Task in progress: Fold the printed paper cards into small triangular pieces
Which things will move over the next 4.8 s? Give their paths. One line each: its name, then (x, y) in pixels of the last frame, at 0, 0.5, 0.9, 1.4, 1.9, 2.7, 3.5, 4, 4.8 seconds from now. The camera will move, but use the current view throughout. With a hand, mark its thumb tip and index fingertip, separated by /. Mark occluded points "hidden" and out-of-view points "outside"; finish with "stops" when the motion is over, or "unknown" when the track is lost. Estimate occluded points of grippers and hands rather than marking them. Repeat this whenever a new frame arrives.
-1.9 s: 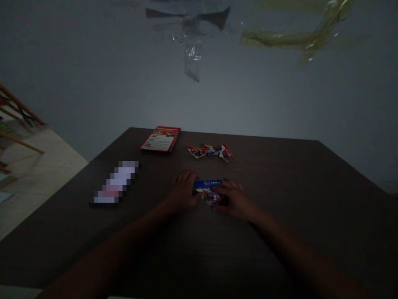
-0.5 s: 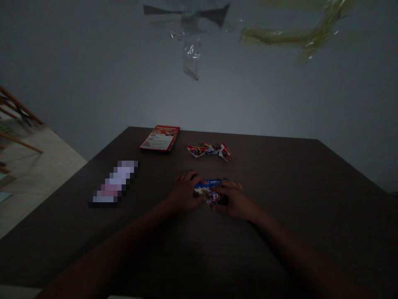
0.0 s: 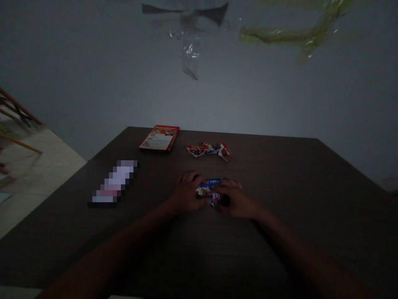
left hand: (207, 201)/(205, 184) (213, 207)/(211, 187) (203, 196)/(201, 182) (195, 189)/(195, 178) (191, 186)/(196, 183) (215, 206)/(211, 191) (204, 193)/(211, 186) (210, 211)/(215, 191) (206, 203)/(212, 195)
right hand: (218, 209)/(210, 190) (218, 210)/(210, 190) (218, 210)/(210, 191) (219, 211)/(210, 190) (219, 210)/(210, 190) (222, 196)/(217, 181) (223, 199)/(215, 198) (221, 206)/(216, 192) (218, 203)/(215, 194)

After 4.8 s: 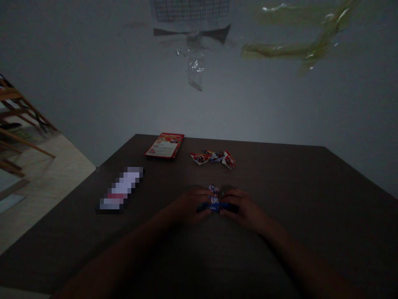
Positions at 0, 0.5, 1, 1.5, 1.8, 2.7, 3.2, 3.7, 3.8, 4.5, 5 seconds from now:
left hand: (209, 213)/(216, 205) (211, 214)/(214, 206) (211, 208)/(211, 209) (212, 207)/(208, 205) (213, 206)/(207, 204) (216, 206)/(205, 203) (211, 205)/(200, 202) (207, 206)/(198, 200) (206, 206)/(197, 201) (198, 205)/(188, 206) (195, 206)/(187, 205)
right hand: (222, 213)/(218, 204) (223, 210)/(220, 207) (222, 210)/(221, 208) (222, 208)/(224, 209) (221, 205)/(225, 208) (219, 205)/(226, 207) (219, 205)/(229, 208) (223, 206)/(233, 210) (224, 206)/(234, 210) (235, 208)/(242, 210) (238, 209)/(242, 210)

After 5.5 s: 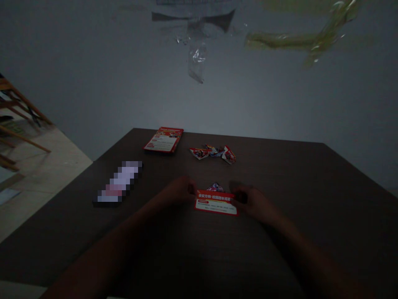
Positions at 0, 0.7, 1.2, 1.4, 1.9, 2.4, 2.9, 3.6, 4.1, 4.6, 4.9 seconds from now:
colorful printed paper card: (216, 200) (219, 194) (219, 193) (219, 194) (219, 194) (219, 194) (222, 198) (222, 198) (220, 192) (222, 189) (225, 186)
left hand: (197, 199)/(194, 197) (209, 204)/(209, 196) (213, 200)/(217, 191) (211, 198)/(215, 193) (212, 198)/(214, 196) (210, 198)/(213, 195) (212, 201)/(215, 198) (214, 205)/(217, 202) (212, 198)/(214, 192) (210, 201)/(213, 189) (203, 188)/(206, 172)
right hand: (234, 201)/(233, 198) (233, 197)/(233, 196) (231, 195)/(231, 196) (231, 195)/(231, 197) (230, 194)/(231, 197) (236, 186)/(232, 193) (228, 203)/(226, 188) (229, 200)/(224, 198) (230, 197)/(229, 193) (237, 195)/(240, 194) (242, 188)/(242, 189)

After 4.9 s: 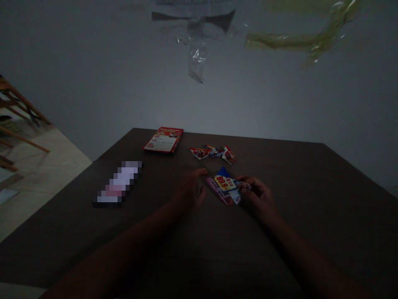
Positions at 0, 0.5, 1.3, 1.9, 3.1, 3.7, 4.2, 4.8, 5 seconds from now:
colorful printed paper card: (225, 186) (228, 197) (222, 202) (220, 198) stops
left hand: (203, 188)/(206, 172) (215, 199)/(224, 194) (217, 216)/(222, 206) (215, 208)/(213, 205) (206, 208)/(204, 206) (210, 204)/(205, 202) (218, 204)/(204, 200) (217, 205)/(202, 200) (211, 205)/(198, 201)
right hand: (242, 188)/(243, 189) (234, 188)/(234, 180) (225, 212)/(221, 200) (231, 210)/(226, 210) (232, 210)/(230, 209) (228, 202)/(231, 206) (225, 201)/(230, 203) (224, 204)/(230, 201) (228, 205)/(232, 202)

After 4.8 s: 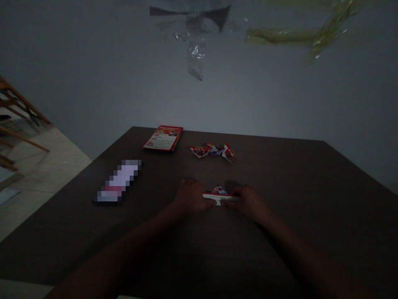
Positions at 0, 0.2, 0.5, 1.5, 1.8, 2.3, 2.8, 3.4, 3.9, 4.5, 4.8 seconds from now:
colorful printed paper card: (219, 197) (219, 197) (218, 197) (219, 197) (216, 190) (216, 185) (212, 181) (215, 185) (221, 186) (226, 180) (230, 184)
left hand: (216, 203)/(201, 198) (210, 203)/(198, 199) (206, 203)/(197, 200) (197, 202)/(196, 202) (196, 194)/(197, 192) (194, 188)/(201, 183) (202, 187)/(203, 182) (211, 191)/(213, 182) (216, 195)/(219, 184) (218, 191)/(224, 185) (222, 193)/(228, 186)
right hand: (224, 202)/(230, 199) (227, 203)/(231, 200) (230, 203)/(234, 202) (238, 203)/(239, 202) (235, 195)/(236, 194) (234, 191)/(237, 186) (230, 186)/(230, 181) (229, 186)/(229, 184) (236, 178)/(238, 174) (230, 184)/(235, 171) (229, 185)/(234, 171)

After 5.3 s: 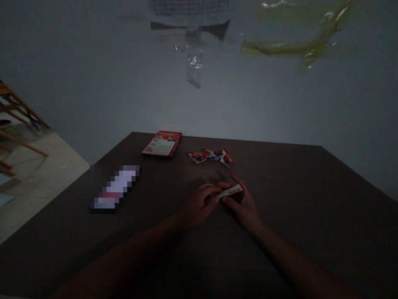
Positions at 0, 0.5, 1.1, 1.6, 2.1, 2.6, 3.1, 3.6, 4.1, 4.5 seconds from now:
colorful printed paper card: (227, 193) (227, 193) (223, 192) (224, 195) (224, 195) (223, 195) (222, 197) (221, 200) (220, 199) (218, 193)
left hand: (220, 199)/(224, 193) (218, 200)/(224, 191) (216, 197)/(217, 195) (217, 201)/(216, 201) (215, 202)/(218, 198) (213, 201)/(217, 195) (212, 201)/(218, 194) (214, 206)/(222, 197) (214, 206)/(223, 198) (221, 211)/(212, 181)
right hand: (225, 197)/(231, 177) (224, 199)/(231, 175) (221, 201)/(233, 176) (223, 197)/(226, 180) (224, 196)/(224, 191) (224, 196)/(223, 191) (224, 197)/(222, 192) (225, 204)/(221, 197) (229, 205)/(225, 197) (229, 199)/(229, 193)

